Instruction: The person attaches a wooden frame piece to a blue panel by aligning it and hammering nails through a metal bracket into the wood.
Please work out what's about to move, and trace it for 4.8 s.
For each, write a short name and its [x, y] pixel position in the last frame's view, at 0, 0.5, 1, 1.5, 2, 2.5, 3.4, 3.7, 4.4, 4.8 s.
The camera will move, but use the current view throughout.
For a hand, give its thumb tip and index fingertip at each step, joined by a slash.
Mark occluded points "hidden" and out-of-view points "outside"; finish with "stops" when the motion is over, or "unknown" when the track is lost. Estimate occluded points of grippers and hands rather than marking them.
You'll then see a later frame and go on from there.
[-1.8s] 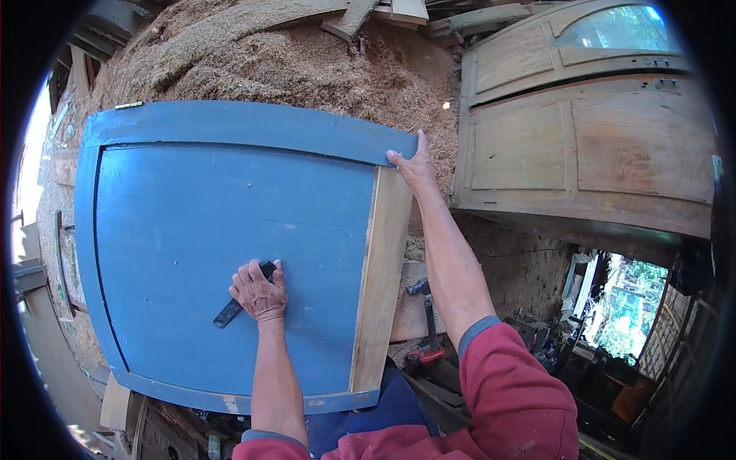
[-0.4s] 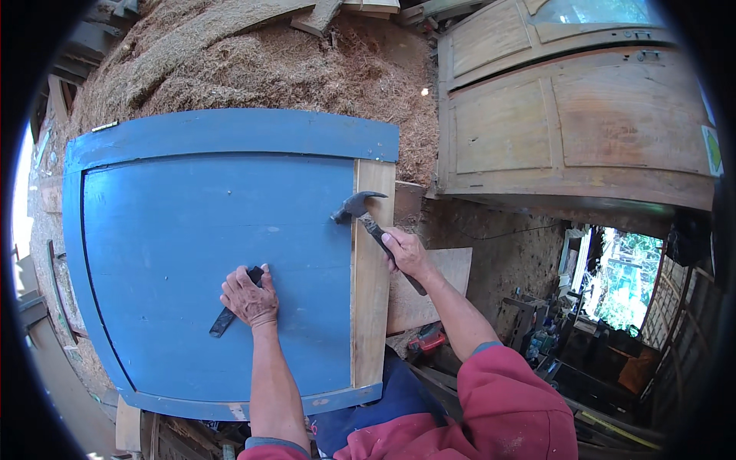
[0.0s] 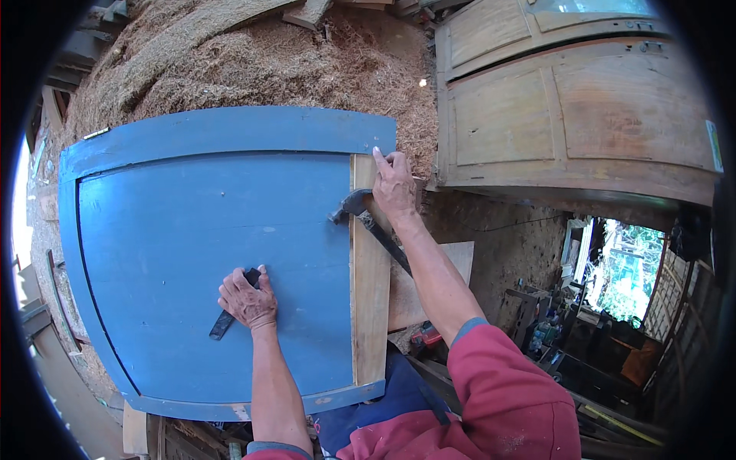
claw hammer with black handle: [373, 227] [373, 227] [373, 227] [373, 227] [373, 227] [369, 227] [400, 167] [399, 173] [440, 291] [437, 301]
flat dark metal chisel blade: [235, 305] [236, 304] [236, 306] [237, 304] [239, 304] [237, 306] [233, 303] [236, 302] [219, 287] [226, 346]
left hand: [260, 269]/[241, 270] [262, 268]/[242, 270] [261, 268]/[242, 270] [262, 268]/[242, 270] [265, 268]/[244, 269] [264, 269]/[243, 269] [261, 268]/[241, 269] [260, 268]/[241, 269] [256, 256]/[231, 255] [258, 318]/[238, 316]
right hand: [380, 171]/[376, 152] [375, 164]/[371, 145] [380, 164]/[372, 144] [378, 170]/[369, 148] [382, 168]/[379, 146] [383, 237]/[394, 214] [404, 191]/[412, 165] [402, 192]/[407, 167] [435, 304]/[445, 291] [366, 386]/[378, 357]

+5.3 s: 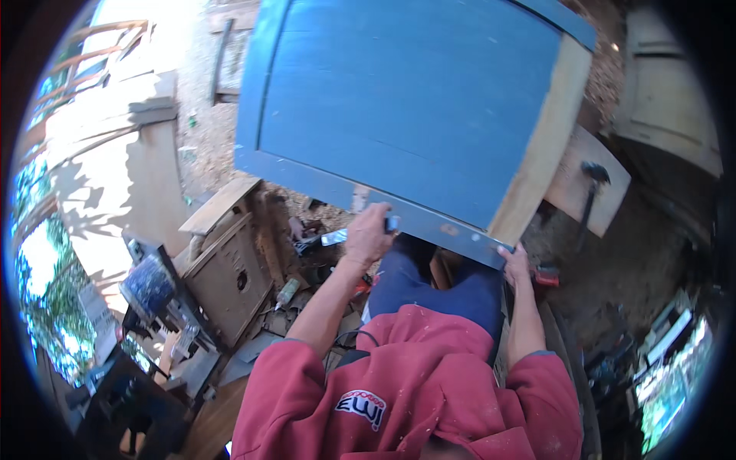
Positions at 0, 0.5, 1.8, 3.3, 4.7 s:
flat dark metal chisel blade: [359, 231] [383, 210] [457, 162] stops
left hand: [397, 220]/[389, 207] [416, 229]/[417, 219] [171, 269]/[175, 263] [143, 301]/[142, 291] [476, 279]/[481, 269]
right hand: [500, 249]/[505, 237] [475, 218]/[472, 205] [467, 186]/[468, 172] [461, 213]/[464, 197] [504, 273]/[503, 260]

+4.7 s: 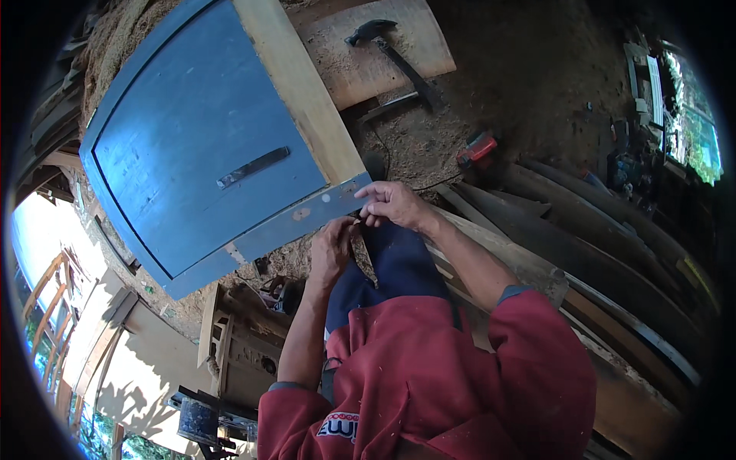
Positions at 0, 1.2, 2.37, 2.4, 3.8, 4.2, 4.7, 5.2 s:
claw hammer with black handle: [394, 56] [423, 225] [379, 225] [377, 232] [409, 220] [403, 222] [423, 244] [457, 222]
flat dark metal chisel blade: [254, 167] [254, 167] [254, 167] [254, 167] [250, 161] [260, 164] [407, 210] [404, 180]
small wooden peg: [358, 221] [350, 181] [355, 180] stops
left hand: [352, 227]/[350, 215] [344, 181]/[344, 177] [345, 187]/[348, 180] [344, 187]/[345, 179] [246, 172]/[237, 156] [248, 170]/[247, 164] [427, 221]/[413, 205] [426, 187]/[410, 178]
right hand: [370, 199]/[361, 188] [408, 242]/[412, 239] [373, 247]/[383, 225] [372, 248]/[382, 226] [402, 237]/[405, 231] [393, 238]/[396, 234] [412, 253]/[413, 253] [449, 242]/[449, 235]

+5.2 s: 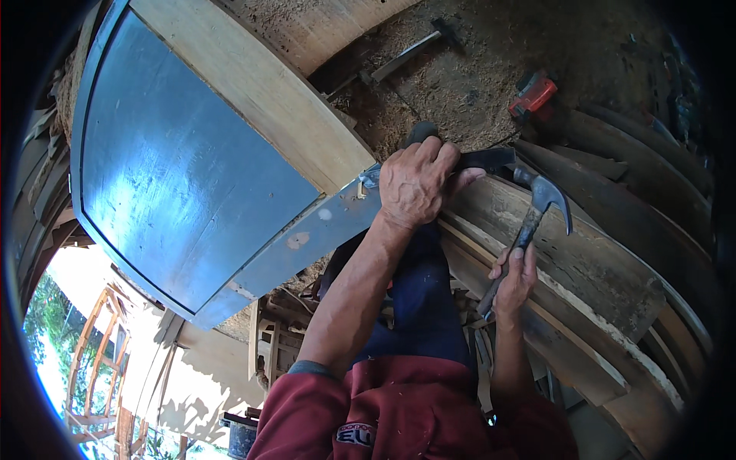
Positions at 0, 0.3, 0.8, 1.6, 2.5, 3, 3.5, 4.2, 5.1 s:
claw hammer with black handle: [529, 227] [528, 204] [549, 200] outside [255, 236] [249, 251] [251, 251] [215, 249] [416, 192]
flat dark metal chisel blade: [439, 168] [437, 166] [438, 165] [295, 231] [334, 200] [325, 205] [326, 212] [323, 219] [187, 121]
left hand: [477, 177]/[448, 164] [475, 175]/[443, 161] [478, 173]/[446, 160] [298, 212]/[289, 220] [330, 196]/[335, 193] [322, 201]/[336, 208] [326, 204]/[332, 210] [320, 212]/[326, 214] [194, 117]/[182, 110]
right hand: [518, 250]/[516, 236] [530, 231]/[541, 200] [532, 229]/[542, 196] [290, 73]/[280, 11] [214, 263]/[225, 262] [220, 278]/[220, 276] [227, 277]/[223, 267] [217, 276]/[202, 266] [432, 208]/[435, 174]

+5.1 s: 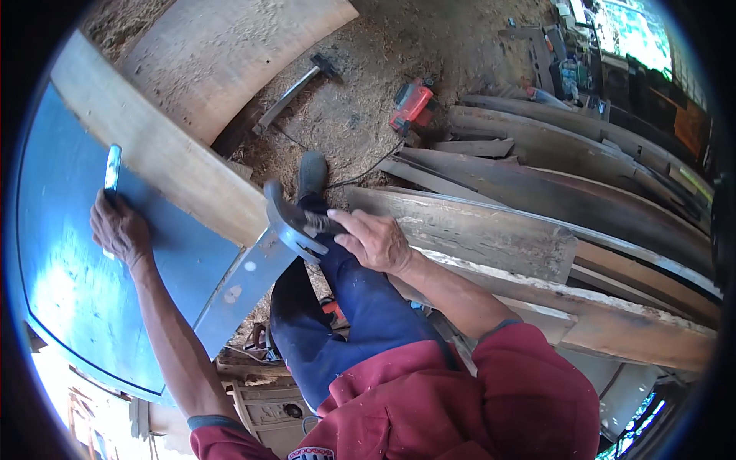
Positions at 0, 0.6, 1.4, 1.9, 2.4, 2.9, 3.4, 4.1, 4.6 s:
claw hammer with black handle: [322, 224] [306, 16] stops
flat dark metal chisel blade: [110, 199] [94, 225] [114, 229] [134, 244] [286, 408] hidden hidden [265, 358] [267, 342]
left hand: [115, 193]/[103, 188] [93, 214]/[80, 221] [108, 225]/[95, 217] [136, 238]/[131, 238] [285, 403]/[277, 404] [283, 415]/[279, 411] [269, 407]/[266, 403] [272, 372]/[265, 367] [275, 350]/[266, 348]
right hand: [339, 235]/[335, 207] [423, 86]/[423, 78] [375, 130]/[379, 124] [381, 201]/[372, 197] [226, 458]/[215, 457] outside [244, 344]/[230, 331] [278, 228]/[317, 200] [284, 236]/[308, 194]

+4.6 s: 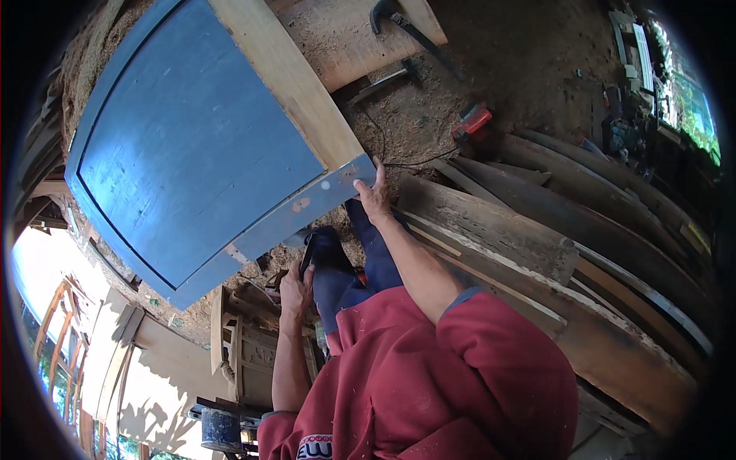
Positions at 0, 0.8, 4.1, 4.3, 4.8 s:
claw hammer with black handle: [416, 36] [407, 23] [300, 171] [342, 194] [256, 280]
flat dark metal chisel blade: [306, 259] [311, 218] [289, 255] [265, 308] [281, 408]
left hand: [311, 266]/[303, 265] [312, 215]/[307, 208] [277, 249]/[291, 243] [264, 307]/[274, 302] [275, 403]/[274, 403]
right hand: [351, 180]/[376, 157] [421, 52]/[425, 23] [327, 176]/[327, 162] [370, 195]/[368, 184] [274, 275]/[262, 266]

